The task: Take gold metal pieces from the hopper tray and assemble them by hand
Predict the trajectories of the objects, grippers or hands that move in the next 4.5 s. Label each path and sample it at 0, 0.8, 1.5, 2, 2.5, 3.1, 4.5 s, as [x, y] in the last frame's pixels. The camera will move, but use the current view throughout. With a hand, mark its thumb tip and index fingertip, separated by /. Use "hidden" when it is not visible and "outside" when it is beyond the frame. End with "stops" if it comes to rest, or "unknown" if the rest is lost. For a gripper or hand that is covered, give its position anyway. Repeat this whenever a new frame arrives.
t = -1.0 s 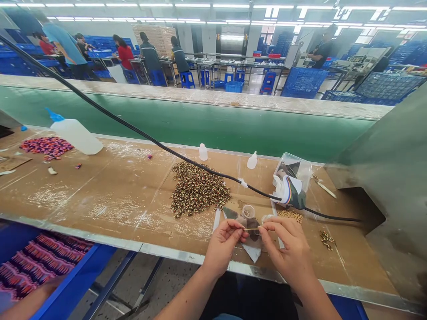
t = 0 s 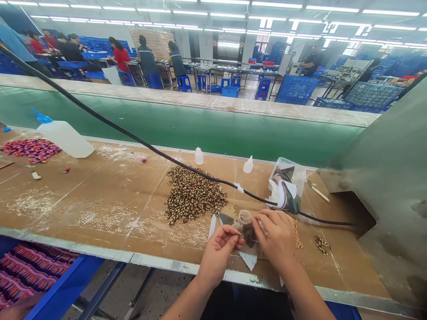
thin wooden applicator stick: [250, 219] [248, 234] [251, 220] [255, 240] stops
left hand: [239, 235]/[237, 235] [239, 235]/[236, 234] [238, 235]/[236, 234] [245, 239]/[237, 234] [251, 242]/[239, 233] [250, 241]/[239, 234] [247, 240]/[238, 235]
right hand: [255, 217]/[255, 220] [260, 231]/[260, 234] [260, 219]/[260, 222] outside unknown

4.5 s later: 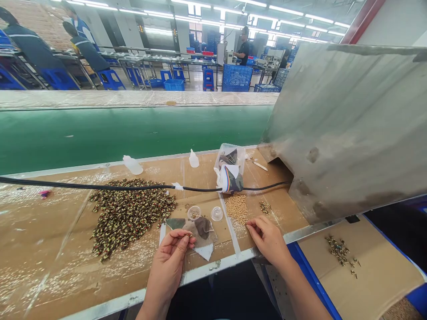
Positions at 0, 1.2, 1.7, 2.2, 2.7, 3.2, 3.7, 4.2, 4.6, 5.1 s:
small gold metal piece: [190, 236] hidden hidden [191, 236] [219, 237] [215, 239] [217, 240] stops
right hand: [250, 225]/[247, 227] [247, 225]/[246, 224] [248, 225]/[247, 225] [249, 227]/[247, 227] [233, 233]/[232, 236] [225, 237]/[223, 239] [226, 239]/[222, 240] [225, 239]/[223, 241] [226, 238]/[225, 242] [225, 240]/[224, 244]

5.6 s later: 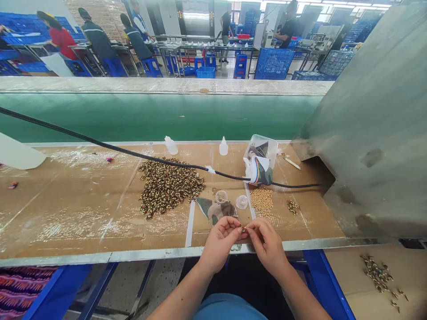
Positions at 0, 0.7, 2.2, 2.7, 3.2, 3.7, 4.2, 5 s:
small gold metal piece: [243, 229] [243, 230] hidden hidden [248, 229] [246, 228] [245, 227] [292, 212]

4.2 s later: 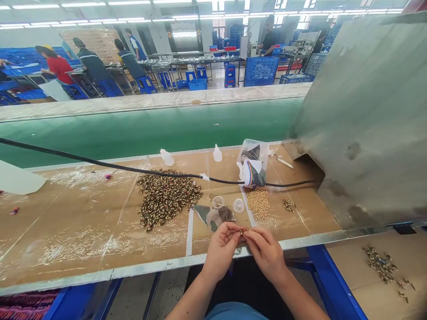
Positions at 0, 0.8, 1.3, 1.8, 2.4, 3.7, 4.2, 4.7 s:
small gold metal piece: [242, 232] [288, 211] hidden hidden hidden hidden hidden hidden
left hand: [243, 232]/[240, 232] [244, 232]/[242, 230] [244, 232]/[242, 231] [244, 235]/[242, 234] [186, 211]/[187, 212] unknown
right hand: [250, 238]/[244, 235] [289, 215]/[289, 212] [290, 219]/[290, 218] [253, 233]/[253, 229] [254, 231]/[253, 231] [245, 229]/[247, 228] [245, 230]/[248, 228] [255, 229]/[253, 233]

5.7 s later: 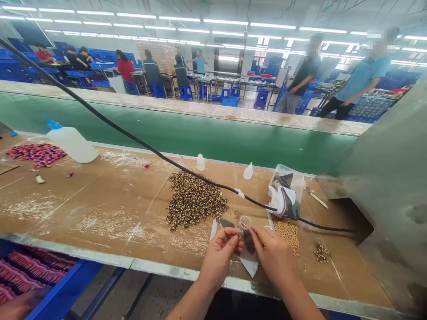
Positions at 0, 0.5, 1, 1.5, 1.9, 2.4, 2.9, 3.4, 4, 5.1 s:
thin wooden applicator stick: [248, 228] [251, 228] [249, 238] [249, 238] [249, 238] [252, 230] [250, 223] [252, 224] [248, 237] [253, 227]
right hand: [254, 231]/[249, 229] [260, 229]/[259, 233] [262, 238]/[261, 242] [261, 238]/[260, 243] [259, 239]/[258, 243] [261, 228]/[258, 229] [256, 224]/[254, 227] [260, 226]/[257, 228] [259, 236]/[256, 240] [261, 229]/[259, 232]

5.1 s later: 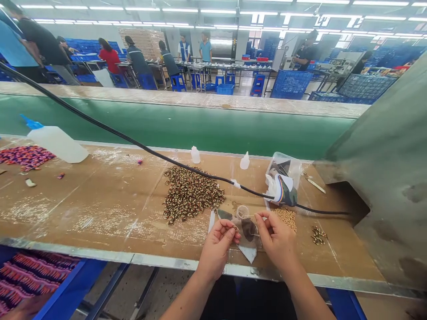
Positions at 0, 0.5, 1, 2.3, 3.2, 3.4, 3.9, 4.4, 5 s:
thin wooden applicator stick: [250, 216] [245, 226] [243, 227] hidden hidden hidden hidden hidden hidden
small gold metal piece: [236, 228] [236, 228] [236, 228] [263, 241] stops
left hand: [236, 229]/[232, 228] [236, 229]/[232, 228] [236, 229]/[232, 228] [266, 244]/[256, 240] stops
right hand: [258, 218]/[256, 221] [256, 226]/[253, 230] [254, 227]/[252, 230] [304, 247]/[299, 250] [269, 247]/[265, 249] stops

